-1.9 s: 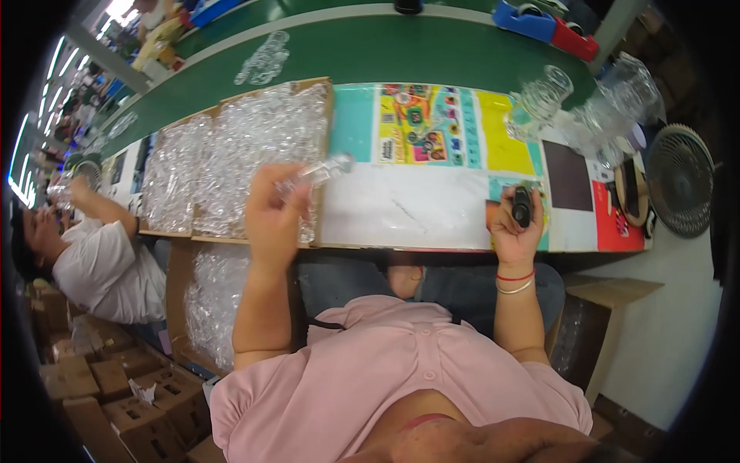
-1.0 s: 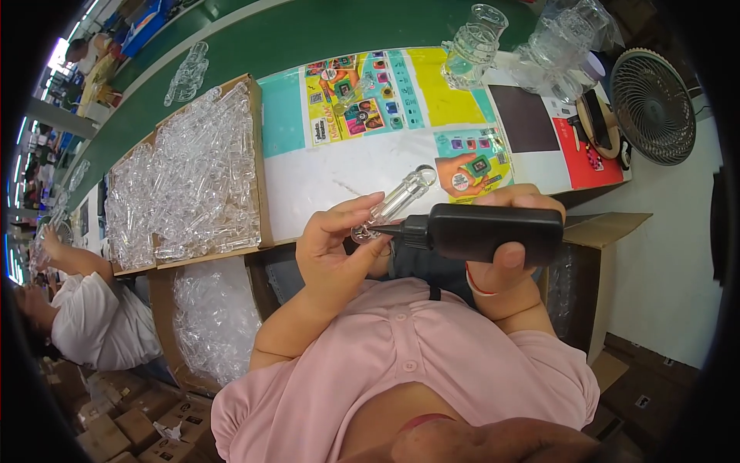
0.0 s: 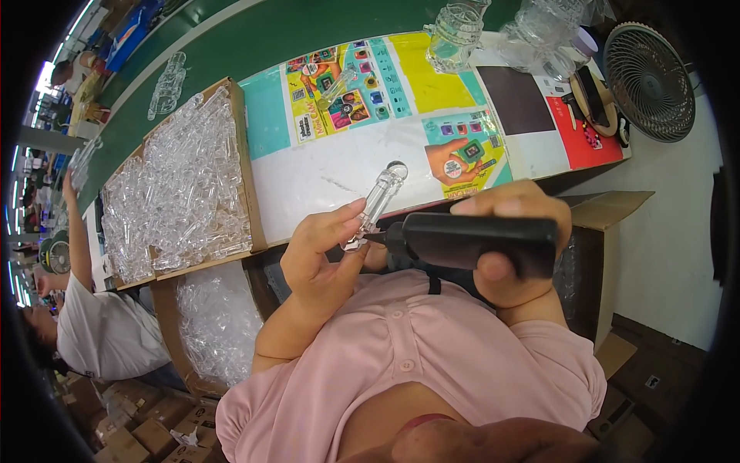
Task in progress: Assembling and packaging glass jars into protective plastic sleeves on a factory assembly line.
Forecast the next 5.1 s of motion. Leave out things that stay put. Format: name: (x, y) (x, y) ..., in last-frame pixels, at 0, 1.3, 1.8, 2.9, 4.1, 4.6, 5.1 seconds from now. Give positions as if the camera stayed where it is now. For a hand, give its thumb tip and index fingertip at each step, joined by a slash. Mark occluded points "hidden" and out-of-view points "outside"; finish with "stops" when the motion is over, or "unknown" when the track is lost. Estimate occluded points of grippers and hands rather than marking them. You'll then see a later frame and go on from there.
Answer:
small clear plastic arm piece: (376, 206) (389, 234) (367, 209) (371, 192) (464, 147) (522, 170) (509, 186)
black glue bottle: (472, 242) (438, 311) (437, 307) (545, 114) (548, 108) stops
clear jar-shaped body: (456, 35) (456, 35) (456, 35) (456, 35) (456, 35) (456, 35) (437, 118)
left hand: (364, 240)/(352, 221) (370, 258)/(358, 219) (355, 240)/(345, 217) (363, 189)/(349, 161) (455, 135)/(456, 132) (461, 63)/(427, 18) (450, 157)/(417, 107)
right hand: (470, 266)/(504, 202) (438, 317)/(473, 325) (434, 320)/(471, 321) (551, 125)/(545, 109) (570, 159)/(592, 144) (543, 169)/(543, 143) (529, 179)/(522, 147)

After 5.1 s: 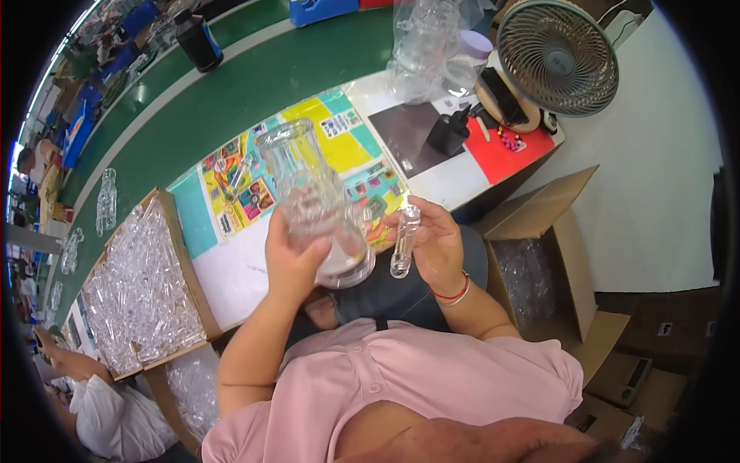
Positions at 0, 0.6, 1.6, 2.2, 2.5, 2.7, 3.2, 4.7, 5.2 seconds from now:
small clear plastic arm piece: (405, 241) (365, 293) (328, 327) (329, 346) (331, 333) (332, 325) (334, 306) (237, 342) (245, 339)
clear jar-shaped body: (313, 203) (303, 275) (280, 292) (286, 317) (359, 367) (390, 407) (284, 284) (231, 305) (235, 295)
small clear plastic arm piece: (239, 174) (239, 174) (239, 174) (239, 174) (239, 174) (239, 174) (239, 174) (239, 174) (286, 207)
left hand: (332, 235)/(302, 191) (341, 334)/(256, 271) (286, 326)/(255, 262) (288, 378)/(206, 306) (344, 403)/(307, 331) (369, 421)/(355, 385) (268, 322)/(278, 262) (229, 338)/(225, 288) (241, 326)/(230, 282)
right hand: (422, 229)/(412, 196) (372, 300)/(367, 263) (304, 242)/(267, 260) (306, 263)/(262, 268) (347, 350)/(325, 341) (423, 396)/(381, 398) (313, 233)/(286, 245) (256, 192)/(238, 168) (288, 185)/(283, 178)

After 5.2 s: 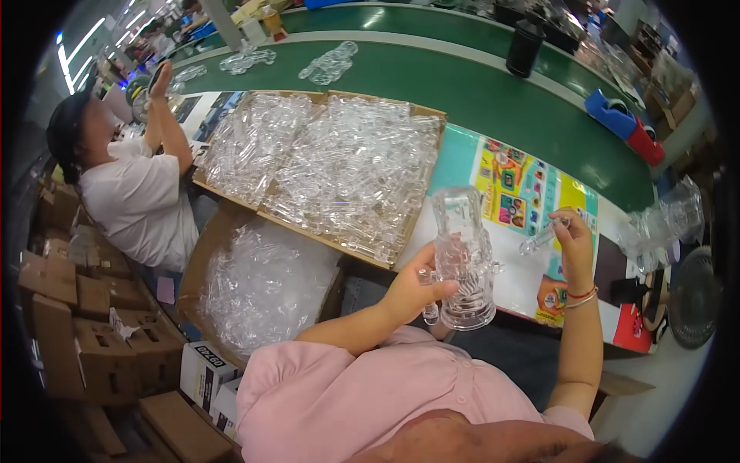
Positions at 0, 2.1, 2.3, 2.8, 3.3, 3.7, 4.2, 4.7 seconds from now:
small clear plastic arm piece: (429, 295) hidden hidden (511, 318) (498, 356) hidden hidden hidden
clear jar-shaped body: (464, 258) (502, 334) (505, 342) (545, 295) (540, 340) (539, 385) (464, 439) (507, 315)
small clear plastic arm piece: (541, 238) hidden hidden (543, 332) (539, 364) hidden hidden hidden
left hand: (456, 287)/(454, 242) (485, 389)/(529, 342) (490, 388)/(535, 346) (502, 303)/(507, 280) (484, 357)/(500, 305) (474, 401)/(517, 332) (471, 439)/(524, 395) (497, 373)/(527, 322)
right hand: (556, 228)/(551, 217) (539, 343)/(520, 319) (559, 323)/(524, 308) (557, 266)/(513, 266) (551, 311)/(512, 297) (525, 364)/(492, 338) (515, 374)/(460, 363) (529, 319)/(495, 301)

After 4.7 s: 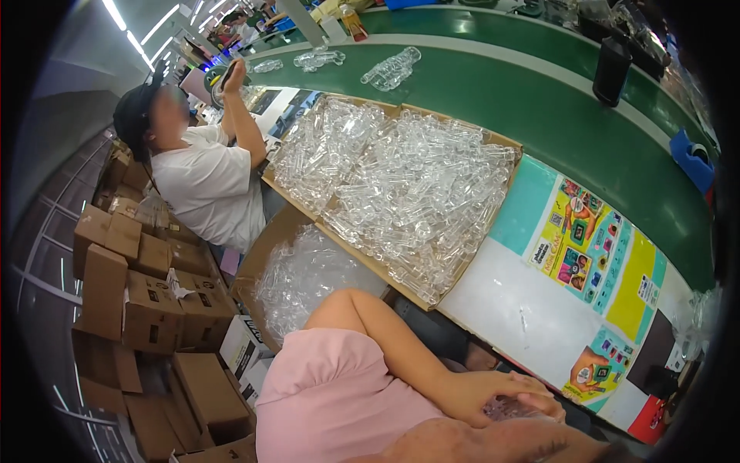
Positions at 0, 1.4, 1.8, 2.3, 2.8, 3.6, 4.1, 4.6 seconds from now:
small clear plastic arm piece: hidden hidden hidden hidden (510, 372) (604, 142) hidden hidden
clear jar-shaped body: (509, 407) (540, 412) (527, 400) (499, 416) (556, 330) (608, 146) stops
small clear plastic arm piece: hidden hidden (569, 436) (562, 434) (622, 307) (632, 182) hidden hidden
left hand: (490, 445)/(545, 403) (517, 411)/(543, 381) (491, 405)/(537, 342) (477, 428)/(529, 352) (492, 363)/(515, 282) (455, 458)/(476, 462) (559, 406)/(557, 392) (555, 373)/(592, 374)
right hand: (544, 404)/(522, 373) (569, 399)/(557, 371) (554, 416)/(581, 395) (547, 411)/(570, 399) (567, 354)/(564, 346) (610, 303)/(615, 286) outside outside

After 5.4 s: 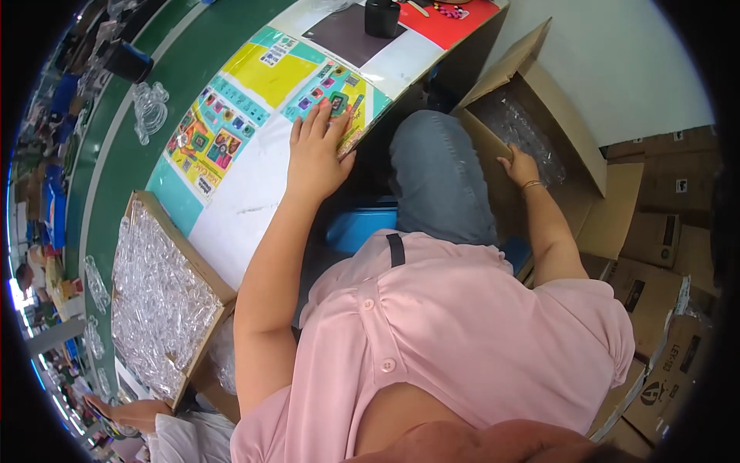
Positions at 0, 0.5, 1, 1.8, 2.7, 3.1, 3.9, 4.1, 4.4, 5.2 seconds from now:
open cardboard box: (538, 150) (541, 137) (544, 131) stops
stack of clear jar bodies in plastic sleeves: hidden hidden hidden hidden (476, 148) (486, 163) (174, 123) (121, 147) (68, 192) (174, 144)
left hand: (350, 152)/(349, 114) (343, 164)/(342, 122) (310, 151)/(311, 133) (331, 155)/(327, 131) (501, 145)/(477, 134) (491, 156)/(489, 124) unknown
right hand: (500, 159)/(509, 149) (499, 166)/(508, 163) (530, 159)/(528, 163) (531, 194)/(538, 186) (522, 110)/(508, 115) (532, 101)/(518, 101) (383, 121)/(364, 112) (269, 159)/(263, 146) (98, 54)/(105, 18) (219, 30)/outside

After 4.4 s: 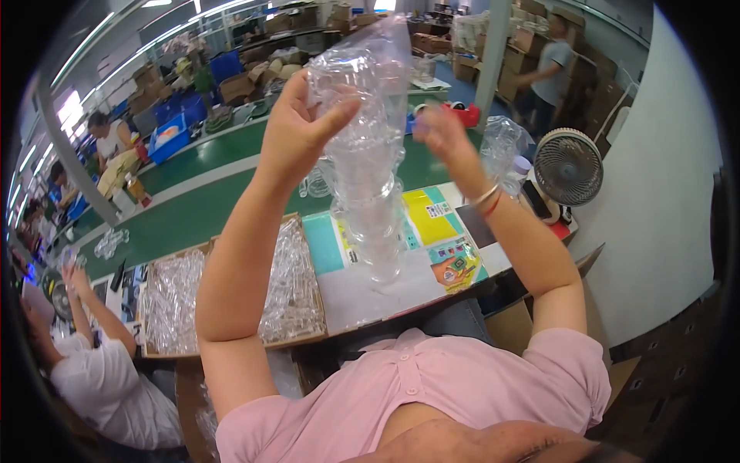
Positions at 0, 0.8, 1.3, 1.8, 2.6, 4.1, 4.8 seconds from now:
stack of clear jar bodies in plastic sleeves: (368, 185) (383, 218) (386, 206) (395, 218) stops
clear jar-shaped body: hidden (445, 199) (445, 216) stops
clear jar-shaped body: (353, 98) (382, 172) (378, 149) (255, 128) (357, 203) (358, 196) (346, 171)
clear plastic sleeve: hidden (453, 169) (448, 178) (543, 230) (474, 287) (473, 294) (469, 294)
left hand: (356, 104)/(338, 74) (400, 222)/(366, 159) (399, 162)/(372, 123) (215, 66)/(214, 48) (360, 211)/(345, 182) (360, 206)/(353, 175) (359, 194)/(337, 149)
right hand: (428, 150)/(423, 121) (450, 184)/(462, 154) (461, 179)/(446, 176) (574, 198)/(552, 180) (465, 269)/(456, 265) (467, 272)/(462, 270) (468, 268)/(463, 267)

